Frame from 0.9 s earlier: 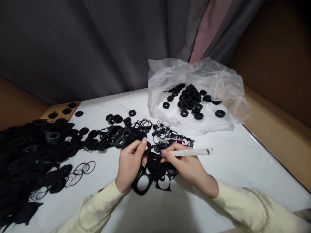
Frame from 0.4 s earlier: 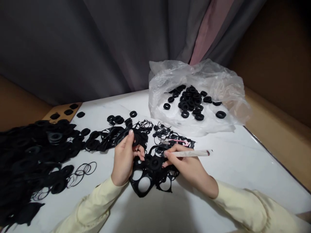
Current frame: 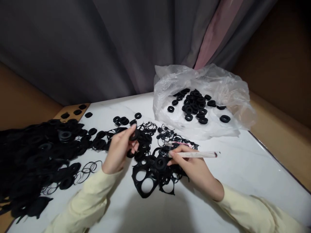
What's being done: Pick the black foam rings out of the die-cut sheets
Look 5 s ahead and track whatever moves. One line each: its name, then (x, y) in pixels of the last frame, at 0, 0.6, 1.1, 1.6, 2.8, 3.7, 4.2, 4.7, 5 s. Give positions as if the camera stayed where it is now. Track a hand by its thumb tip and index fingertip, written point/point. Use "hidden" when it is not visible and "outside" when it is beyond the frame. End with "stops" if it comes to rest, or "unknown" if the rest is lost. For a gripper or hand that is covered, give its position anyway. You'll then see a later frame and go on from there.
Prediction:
white craft knife: (193, 155) (193, 153) (194, 154) (194, 146) (194, 145) (189, 162) (199, 171) (200, 173) (201, 177)
left hand: (135, 124)/(133, 138) (111, 119)/(108, 126) (100, 118)/(105, 115) (167, 158)/(165, 158) (166, 155)/(162, 158) (168, 166)/(162, 164) (163, 157)/(156, 143) (165, 155)/(164, 157) (165, 151)/(163, 165)
right hand: (171, 151)/(173, 158) (171, 150)/(173, 156) (170, 151)/(172, 156) (174, 143)/(174, 147) (173, 144)/(174, 149) (172, 153)/(165, 156) (174, 154)/(169, 152) (175, 156)/(169, 154) (175, 157)/(169, 155)

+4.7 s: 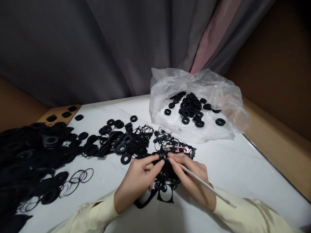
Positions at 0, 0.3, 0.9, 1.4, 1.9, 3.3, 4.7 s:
white craft knife: (202, 181) (203, 185) (192, 183) (186, 176) (195, 164) (203, 147) (174, 153)
black foam sheet with large holes: (155, 183) (153, 185) (154, 183) (158, 170) (148, 182) (149, 182) (143, 175)
left hand: (164, 161)/(163, 164) (163, 158)/(161, 173) (166, 171)/(166, 176) (173, 195)/(151, 206) (116, 121)/(114, 135) (161, 157)/(163, 162) (153, 149)/(159, 149)
right hand: (174, 163)/(168, 160) (175, 164)/(169, 162) (172, 165)/(165, 165) (174, 159)/(168, 161) (175, 153)/(171, 155) (180, 140)/(180, 143) (157, 157)/(156, 157)

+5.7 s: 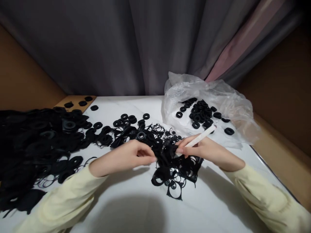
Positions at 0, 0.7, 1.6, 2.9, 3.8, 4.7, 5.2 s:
white craft knife: (197, 139) (192, 138) (169, 153) (180, 152) (187, 146) (196, 150) (189, 155)
black foam sheet with large holes: (164, 164) (159, 176) (159, 176) (159, 176) (159, 176) (148, 169) (143, 166)
black foam ring: hidden (143, 148) (143, 160) (119, 142) hidden hidden hidden
left hand: (157, 157)/(160, 157) (147, 144)/(148, 145) (147, 159)/(147, 155) (119, 130)/(128, 138) (155, 162)/(148, 170) (145, 150)/(158, 153) (147, 144)/(155, 163)
right hand: (179, 151)/(177, 153) (169, 144)/(165, 146) (152, 166)/(150, 168) (157, 159)/(155, 162) (172, 145)/(171, 146) (175, 151)/(169, 150) (171, 157)/(168, 160)

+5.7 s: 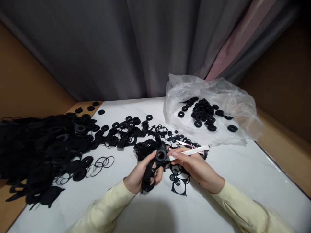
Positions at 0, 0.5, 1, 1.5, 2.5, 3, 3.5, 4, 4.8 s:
white craft knife: (190, 152) (190, 151) (192, 151) (195, 154) (193, 167) (187, 170) (187, 172) (192, 163) (194, 149)
black foam sheet with large holes: (153, 167) (156, 173) (158, 173) (158, 175) (161, 179) (159, 181) (156, 183) (149, 180) (110, 165)
left hand: (158, 150)/(164, 173) (164, 154)/(161, 166) (166, 155)/(163, 164) (166, 156)/(163, 158) (171, 161)/(170, 162) (167, 159)/(176, 184) (170, 178)/(173, 187) (149, 186)/(174, 159) (130, 148)/(131, 144)
right hand: (174, 153)/(172, 156) (175, 152)/(175, 157) (176, 151)/(175, 156) (174, 152)/(174, 158) (175, 159)/(165, 157) (172, 160)/(163, 157) (172, 159)/(164, 158) (176, 154)/(171, 155) (177, 148)/(175, 150)

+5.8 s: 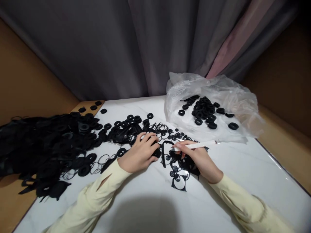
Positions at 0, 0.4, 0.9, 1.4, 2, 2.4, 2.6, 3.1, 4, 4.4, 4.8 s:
white craft knife: (195, 146) (194, 148) (194, 150) (194, 154) (194, 155) (194, 171) (191, 188) (186, 191) (194, 189) (196, 172) (190, 158)
crumpled black foam ring sheet: (152, 149) (153, 151) (153, 153) (152, 154) (152, 154) (152, 154) (152, 154) (154, 154) (152, 151) (151, 151) (150, 157)
left hand: (160, 157)/(161, 150) (162, 166)/(165, 149) (165, 158)/(160, 148) (166, 158)/(166, 149) (167, 159)/(169, 151) (167, 157)/(167, 147) (166, 157)/(167, 146) (165, 155)/(169, 145) (162, 149)/(164, 140) (161, 150)/(168, 148) (153, 163)/(166, 159)
right hand: (178, 144)/(176, 147) (175, 147)/(172, 150) (175, 150)/(171, 152) (172, 153)/(168, 154) (172, 153)/(167, 155) (172, 159)/(164, 158) (170, 163)/(163, 158) (172, 162)/(164, 156) (173, 167)/(162, 168) (170, 167)/(165, 170) (171, 163)/(169, 169)

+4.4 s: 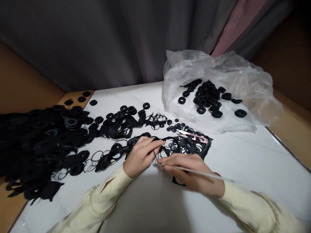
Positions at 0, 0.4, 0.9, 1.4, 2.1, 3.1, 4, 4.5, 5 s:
white craft knife: (199, 173) (192, 156) (197, 153) (191, 149) (183, 151) (191, 153) (193, 157) (189, 166) (200, 148)
crumpled black foam ring sheet: (148, 144) (146, 152) (147, 151) (148, 150) (148, 153) (148, 155) stops
left hand: (158, 147)/(166, 143) (149, 162)/(164, 157) (153, 151)/(164, 147) (156, 151)/(166, 142) (155, 159)/(158, 141) (157, 161)/(157, 139) (157, 160)/(156, 140) (159, 162)/(157, 141) (157, 150)/(160, 134)
right hand: (169, 167)/(162, 171) (169, 164)/(167, 169) (169, 151)/(166, 153) (168, 147)/(165, 150) (165, 158)/(164, 161) (169, 167)/(167, 171) (175, 173)/(175, 178) (170, 185)/(172, 192) (174, 154)/(174, 159)

